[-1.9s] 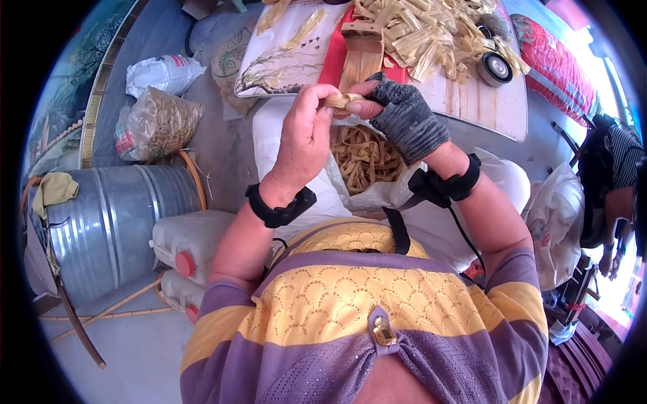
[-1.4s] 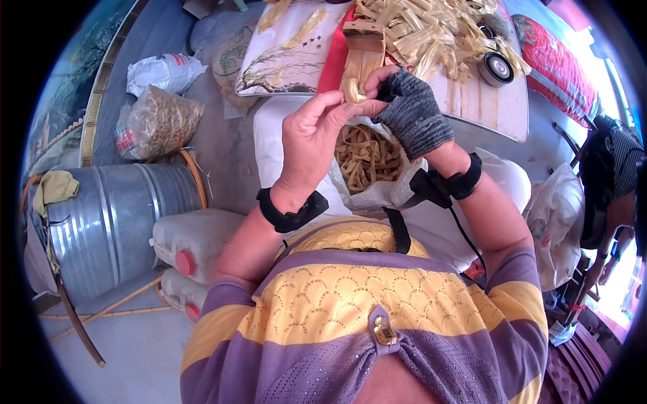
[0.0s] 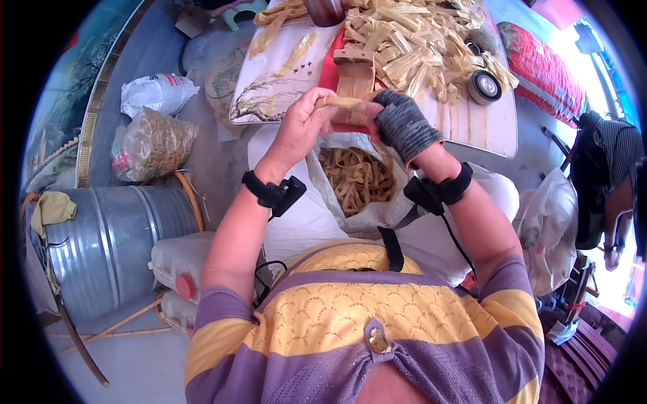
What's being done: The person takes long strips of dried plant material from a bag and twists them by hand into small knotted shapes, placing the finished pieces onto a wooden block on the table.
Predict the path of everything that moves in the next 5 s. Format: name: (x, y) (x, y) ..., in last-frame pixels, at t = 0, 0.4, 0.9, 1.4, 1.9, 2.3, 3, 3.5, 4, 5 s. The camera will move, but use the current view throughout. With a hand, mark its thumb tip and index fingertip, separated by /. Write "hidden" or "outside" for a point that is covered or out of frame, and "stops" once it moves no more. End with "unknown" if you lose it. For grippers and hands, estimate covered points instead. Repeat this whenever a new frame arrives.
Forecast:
dried tan plant strip: (343, 102) (349, 88) (335, 111) hidden hidden hidden hidden hidden hidden hidden
long dried tan plant strip: hidden hidden hidden hidden hidden (331, 139) (280, 146) (243, 137) (344, 144) (346, 189)
left hand: (334, 106)/(335, 102) (334, 87)/(340, 85) (316, 111)/(317, 109) (362, 183)/(365, 169) (363, 187)/(359, 186) (305, 138)/(317, 147) (136, 206)/(173, 159) (144, 186)/(206, 185) (342, 179)/(337, 155) (338, 190)/(330, 180)
right hand: (360, 108)/(364, 120) (364, 92)/(369, 96) (377, 109)/(377, 103) (384, 181)/(378, 174) (377, 220)/(373, 215) (383, 170)/(379, 162) (361, 165)/(360, 155) (344, 132)/(345, 141) (369, 146)/(358, 159) (374, 183)/(372, 180)

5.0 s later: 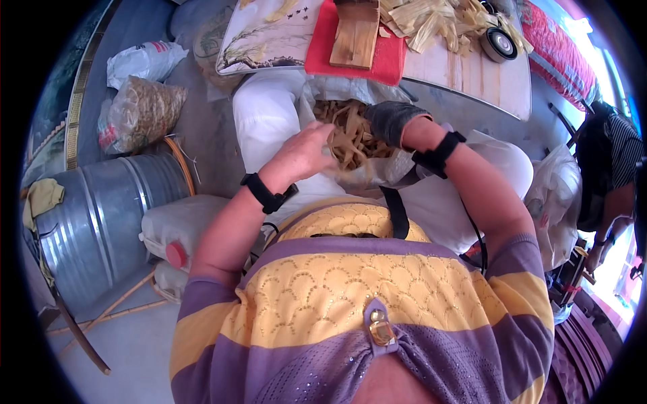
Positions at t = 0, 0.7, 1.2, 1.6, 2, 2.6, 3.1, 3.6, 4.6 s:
long dried tan plant strip: (346, 141) (347, 97) (338, 94) (355, 85) (342, 77) (344, 64) (341, 56) (329, 85) (350, 56)
left hand: (337, 141)/(329, 131) (351, 115)/(364, 117) (337, 87)/(364, 88) (359, 107)/(370, 104) (338, 75)/(340, 61) (336, 68)/(341, 67) (306, 60)/(302, 52) (316, 86)/(314, 84) (330, 59)/(328, 54)
right hand: (377, 136)/(375, 133) (351, 111)/(350, 99) (352, 109)/(341, 100) (361, 68)/(357, 75) (351, 78)/(348, 79) (356, 66)/(352, 76) (382, 44)/(381, 59) (337, 100)/(343, 90) (381, 46)/(386, 47)

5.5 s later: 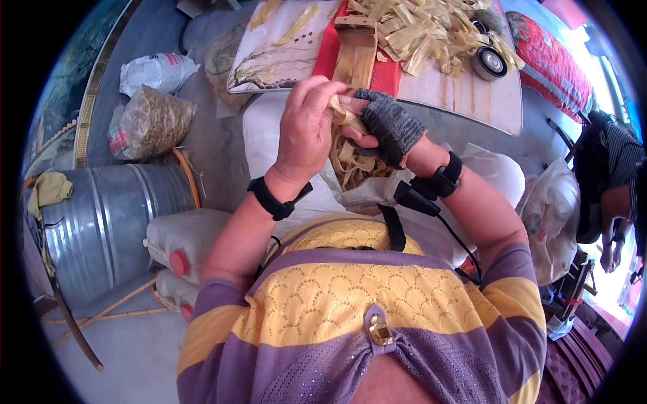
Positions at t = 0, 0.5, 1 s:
long dried tan plant strip: (344, 114) (337, 106) (350, 84)
left hand: (330, 98)/(337, 87) (333, 100)/(341, 90) (314, 82)/(320, 84)
right hand: (346, 97)/(347, 118) (346, 101)/(348, 111) (380, 61)/(374, 82)

